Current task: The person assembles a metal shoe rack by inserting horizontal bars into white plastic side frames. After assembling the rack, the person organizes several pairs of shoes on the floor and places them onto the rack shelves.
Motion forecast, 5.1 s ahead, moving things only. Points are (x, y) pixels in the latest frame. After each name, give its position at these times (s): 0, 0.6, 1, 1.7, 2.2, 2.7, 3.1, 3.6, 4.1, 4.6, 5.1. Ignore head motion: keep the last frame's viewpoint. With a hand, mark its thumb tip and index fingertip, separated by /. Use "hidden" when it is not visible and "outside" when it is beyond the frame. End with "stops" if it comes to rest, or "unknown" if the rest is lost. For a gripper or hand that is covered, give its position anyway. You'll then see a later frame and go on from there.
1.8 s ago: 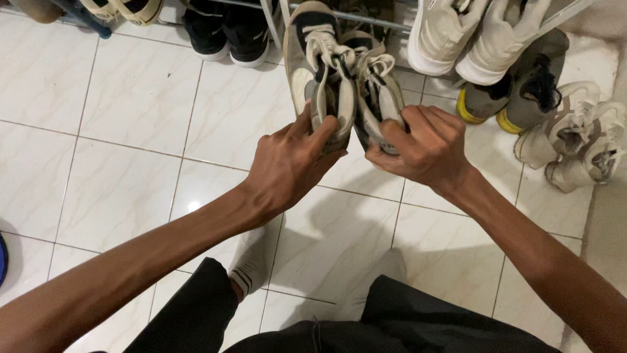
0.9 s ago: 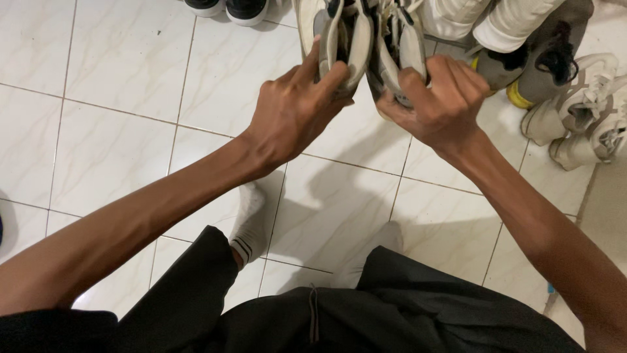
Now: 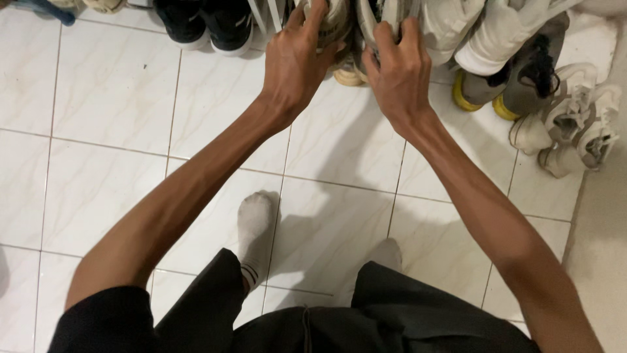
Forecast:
gray and navy sneaker: (331, 22) (329, 9) (330, 15) (302, 35) stops
white sneaker with tan stripes: (553, 111) (553, 111) (553, 111) (553, 111) (553, 111) (553, 111) (610, 109) (612, 116) (610, 130) (601, 146) (597, 168)
white sneaker with tan stripes: (584, 135) (584, 135) (584, 135) (584, 135) (584, 135) (584, 135) outside outside outside outside outside
left hand: (339, 46)/(326, 6) (330, 31)/outside (330, 35)/outside (433, 78)/(458, 34) (538, 129)/(585, 92) (552, 154)/(593, 122) (541, 148)/(573, 128) (538, 148)/(565, 134) (538, 160)/(566, 144) (514, 172)/(545, 162) (496, 191)/(537, 186)
right hand: (373, 50)/(380, 35) (355, 32)/(379, 11) (349, 38)/outside (459, 73)/(473, 64) (580, 131)/(596, 123) (587, 160)/outside (576, 162)/(613, 149) (576, 164)/(603, 162) (563, 179)/(588, 184) (540, 199)/(568, 205) (538, 222)/(572, 232)

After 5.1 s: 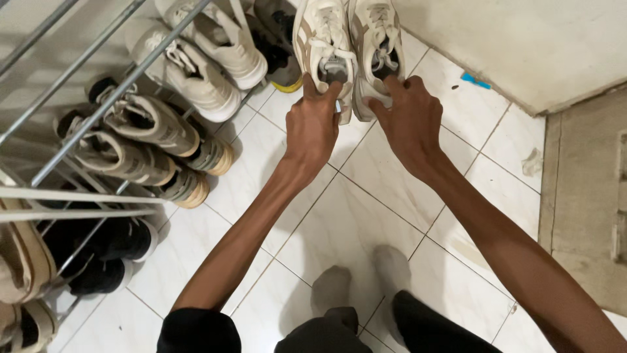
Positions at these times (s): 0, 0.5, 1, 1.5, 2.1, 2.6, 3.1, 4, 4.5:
white sneaker with tan stripes: (325, 54) (270, 64) (131, 104) outside outside outside outside stops
white sneaker with tan stripes: (376, 49) (326, 51) (195, 76) (8, 134) outside outside outside stops
gray shoe with yellow heel: (276, 61) (276, 61) (276, 61) (276, 61) (276, 61) (276, 61) (276, 61) (276, 61) (226, 55)
gray shoe with yellow heel: (281, 22) (281, 22) (281, 22) (281, 22) (281, 22) (281, 22) (281, 22) (281, 22) (269, 56)
left hand: (331, 114)/(337, 88) (286, 128)/(286, 100) (164, 177)/(147, 151) outside outside outside (142, 136)/(108, 110) (267, 114)/(244, 85) (265, 108)/(255, 95)
right hand: (366, 101)/(385, 83) (321, 111)/(339, 88) (204, 148)/(211, 117) (26, 206)/(21, 181) outside outside (137, 93)/(126, 75) (276, 76)/(273, 51) (282, 71)/(290, 66)

